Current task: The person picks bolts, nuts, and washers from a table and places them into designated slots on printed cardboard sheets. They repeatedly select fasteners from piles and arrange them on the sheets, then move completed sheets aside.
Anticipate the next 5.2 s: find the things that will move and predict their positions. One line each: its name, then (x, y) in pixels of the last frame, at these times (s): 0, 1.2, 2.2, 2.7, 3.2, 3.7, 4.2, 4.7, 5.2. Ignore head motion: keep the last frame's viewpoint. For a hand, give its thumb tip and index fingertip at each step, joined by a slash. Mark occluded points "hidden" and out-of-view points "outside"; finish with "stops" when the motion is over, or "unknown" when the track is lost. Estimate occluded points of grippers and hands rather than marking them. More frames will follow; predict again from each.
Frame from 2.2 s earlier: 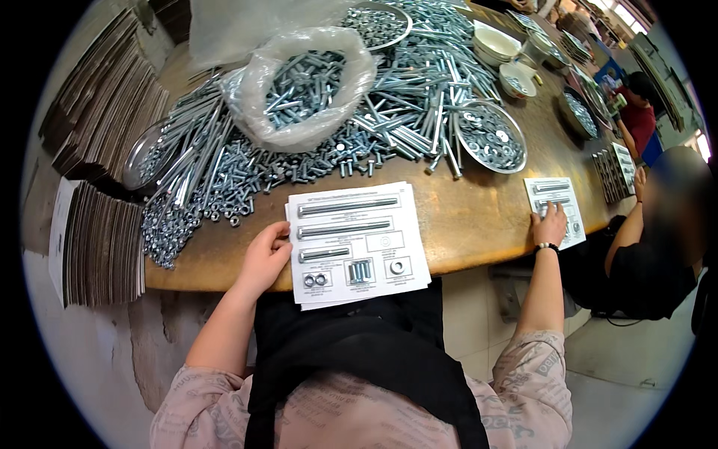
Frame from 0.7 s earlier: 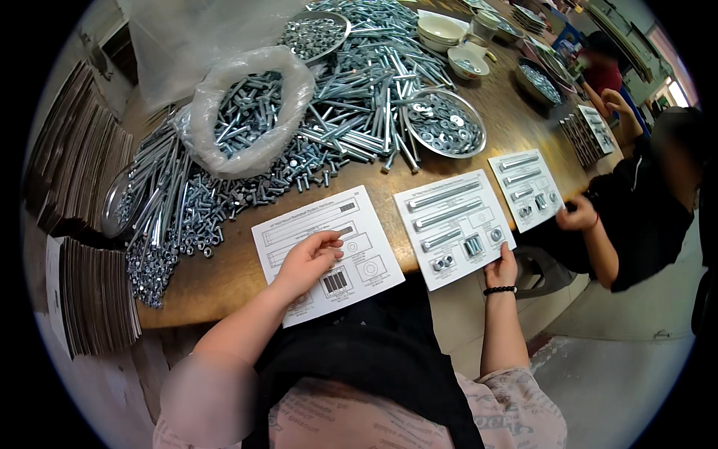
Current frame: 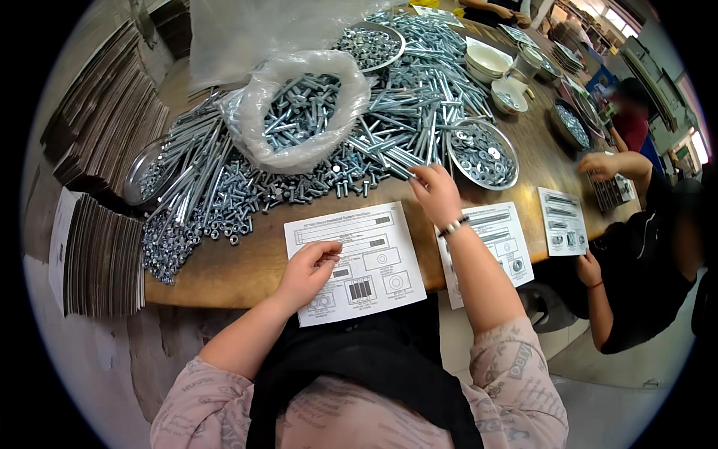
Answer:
long steel bolt: hidden (332, 235) (341, 249) stops
pair of hex nuts: hidden hidden hidden hidden (254, 233) (269, 248) (285, 264) (282, 266) (321, 302)
left hand: (332, 262)/(338, 248) (288, 129)/(290, 128) (301, 282)/(297, 278) (307, 277)/(303, 268) (256, 241)/(251, 228) (272, 253)/(267, 239) (282, 268)/(283, 256) (285, 276)/(282, 261) (321, 303)/(320, 287)
right hand: (415, 181)/(412, 171) (355, 222)/(354, 217) (373, 243)/(370, 233) (358, 271)/(355, 264) (358, 256)/(356, 249) (371, 250)/(371, 245) (374, 251)/(374, 245) stops

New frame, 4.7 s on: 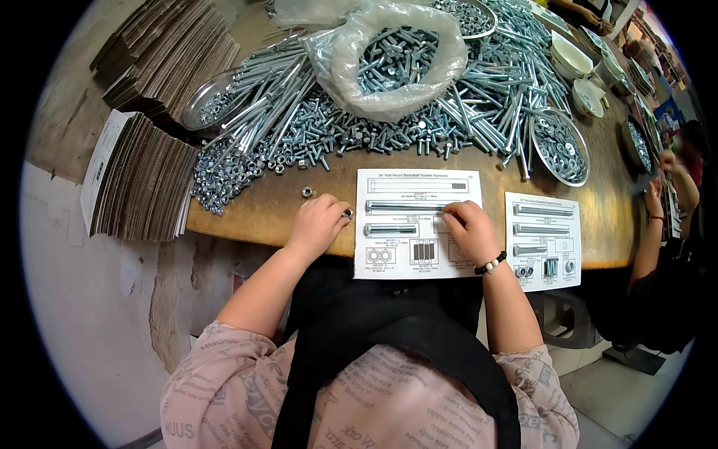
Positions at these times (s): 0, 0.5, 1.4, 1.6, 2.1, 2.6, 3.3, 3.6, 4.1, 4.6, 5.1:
pair of hex nuts: (347, 212) (380, 256) stops
small steel bolts: hidden hidden (325, 169) (334, 174) (333, 175) (400, 228) (408, 249) (419, 251) stops
small steel bolts: hidden hidden hidden (388, 139) (374, 161) (395, 161) (413, 254) (431, 247) stops
left hand: (347, 223)/(348, 208) (380, 258)/(383, 241) (322, 181)/(321, 162) (328, 178)/(329, 168) (327, 176)/(328, 169) (390, 228)/(398, 220) (404, 242)/(409, 234) (413, 268)/(419, 246) (421, 265)/(426, 244) (305, 145)/(299, 133) (268, 124)/(264, 121)
right hand: (446, 217)/(447, 212) (447, 218)/(448, 214) (397, 146)/(395, 141) (393, 149)/(396, 144) (383, 162)/(380, 157) (400, 168)/(402, 160) (423, 257)/(416, 250) (440, 243)/(438, 237) (435, 243)/(432, 239) (460, 230)/(457, 223) (476, 216)/(475, 209)

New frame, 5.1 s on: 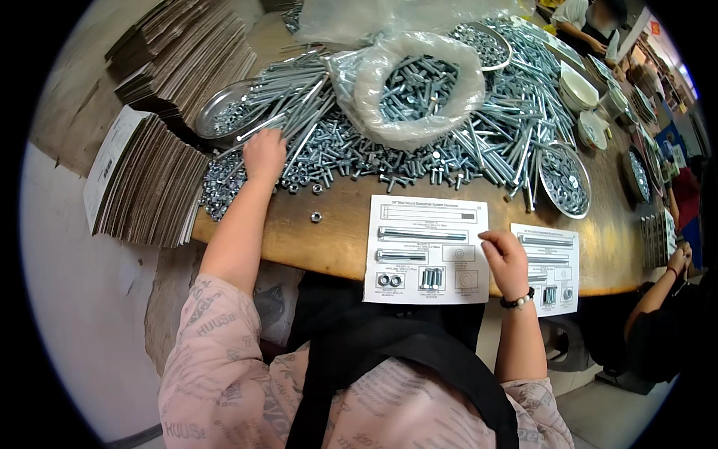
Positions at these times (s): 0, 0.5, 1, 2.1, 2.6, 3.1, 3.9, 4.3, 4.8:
extra-long steel bolt: (254, 139) (439, 207) (429, 212) stops
stack of steel washers: hidden hidden hidden (558, 188) (561, 177) (465, 258) (459, 264) (460, 281) (464, 275)
left hand: (284, 139)/(280, 136) (418, 209)/(425, 200) (380, 216)/(382, 205) (350, 234)/(354, 226) (352, 236)/(357, 227) (459, 272)/(479, 240) (460, 278)/(470, 259) (458, 284)/(469, 274) (456, 284)/(469, 263)
right hand: (484, 245)/(483, 238) (484, 220)/(484, 209) (479, 220)/(475, 215) (554, 189)/(562, 183) (559, 175)/(559, 177) (477, 250)/(455, 241) (522, 261)/(512, 251) (528, 266)/(523, 253) (468, 285)/(475, 275)

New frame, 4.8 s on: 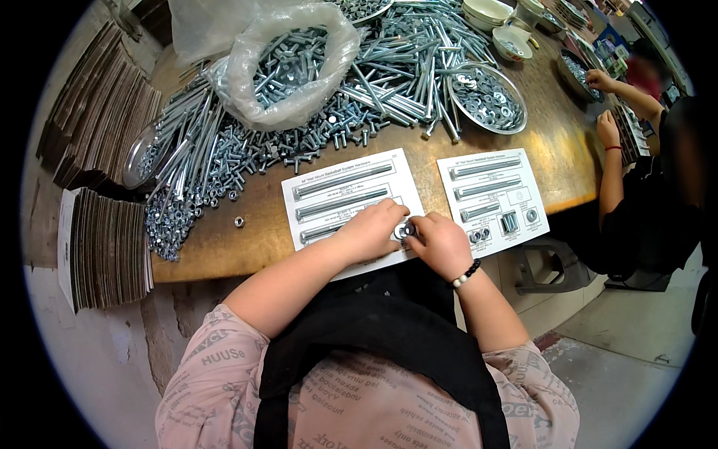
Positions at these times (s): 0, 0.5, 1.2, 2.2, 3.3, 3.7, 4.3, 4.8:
printed cardboard sheet with fasteners: (492, 202) (492, 202) (492, 202) (488, 200) (540, 188) (556, 184) (565, 182) (568, 178)
printed cardboard sheet: (356, 213) (356, 213) (356, 213) (358, 217) (427, 213) (465, 208) (498, 202) (510, 201)
stack of steel washers: (404, 230) (404, 238) (544, 214) stops
left hand: (398, 241)/(405, 216) (398, 241)/(408, 227) (319, 207)/(324, 189) (279, 223)/(285, 211) (351, 207)/(356, 195) (399, 206)/(400, 194) (454, 204)/(449, 189) (475, 205)/(473, 189)
right hand: (410, 239)/(416, 226) (428, 276)/(426, 271) (401, 234)/(399, 225) (538, 193)/(544, 185) (549, 223)/(544, 213) (565, 217)/(559, 208) (574, 212)/(565, 204) (579, 237)/(576, 233)

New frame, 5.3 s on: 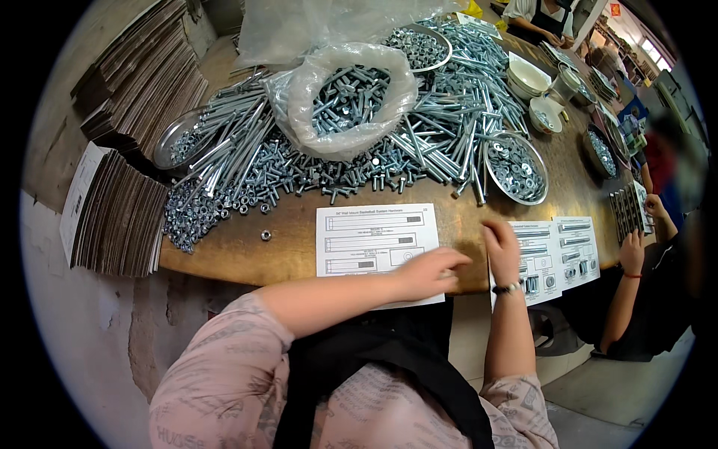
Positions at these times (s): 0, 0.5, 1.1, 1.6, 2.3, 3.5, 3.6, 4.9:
long steel bolt: hidden (418, 154) (337, 198) (370, 224) (374, 242) stops
extra-long steel bolt: hidden hidden hidden hidden hidden (349, 170) (367, 180) (374, 221)
left hand: (450, 278)/(464, 260) (336, 274)/(340, 245) (327, 238)/(325, 211) (328, 236)/(330, 223) (328, 248)/(330, 237) (331, 182)/(334, 167) (356, 191)/(362, 176) (349, 113)/(356, 109)
right hand: (487, 229)/(486, 222) (424, 166)/(434, 163) (345, 208)/(346, 198) (419, 220)/(416, 216) (422, 243)/(419, 238) (444, 177)/(445, 171) (440, 178)/(440, 172) (431, 220)/(432, 210)

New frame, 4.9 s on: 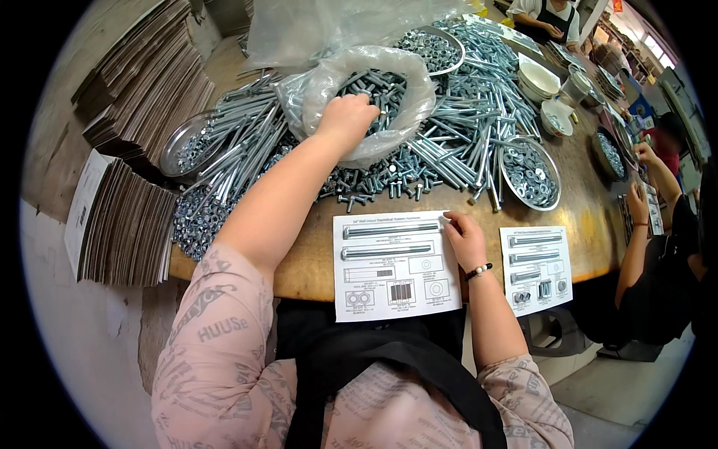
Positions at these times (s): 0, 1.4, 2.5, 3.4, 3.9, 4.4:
medium steel bolt: (371, 106) (368, 272) stops
small steel bolts: hidden hidden hidden (316, 192) (350, 193) (364, 243)
small steel bolts: hidden hidden hidden (363, 197) (365, 199) (411, 272)
left hand: (364, 118)/(371, 114) (323, 254)/(314, 237) (363, 304)/(369, 293) (319, 205)/(317, 199) (342, 206)/(348, 198) (356, 244)/(362, 238)
right hand: (446, 226)/(447, 216) (450, 224)/(449, 215) (449, 220)/(449, 214) (365, 207)/(373, 196) (372, 207)/(373, 197) (422, 282)/(417, 272)

